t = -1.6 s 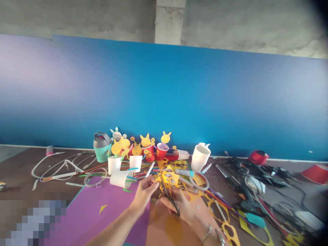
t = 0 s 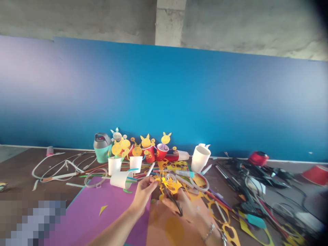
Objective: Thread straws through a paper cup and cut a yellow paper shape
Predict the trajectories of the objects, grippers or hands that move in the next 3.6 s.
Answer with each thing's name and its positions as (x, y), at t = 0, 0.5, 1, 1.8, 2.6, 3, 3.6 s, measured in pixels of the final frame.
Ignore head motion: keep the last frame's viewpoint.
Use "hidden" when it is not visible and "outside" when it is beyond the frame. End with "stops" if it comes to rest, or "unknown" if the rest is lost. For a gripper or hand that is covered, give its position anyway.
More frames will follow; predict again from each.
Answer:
yellow paper piece: (169, 183) (166, 184) (164, 182) (157, 177) (159, 180) stops

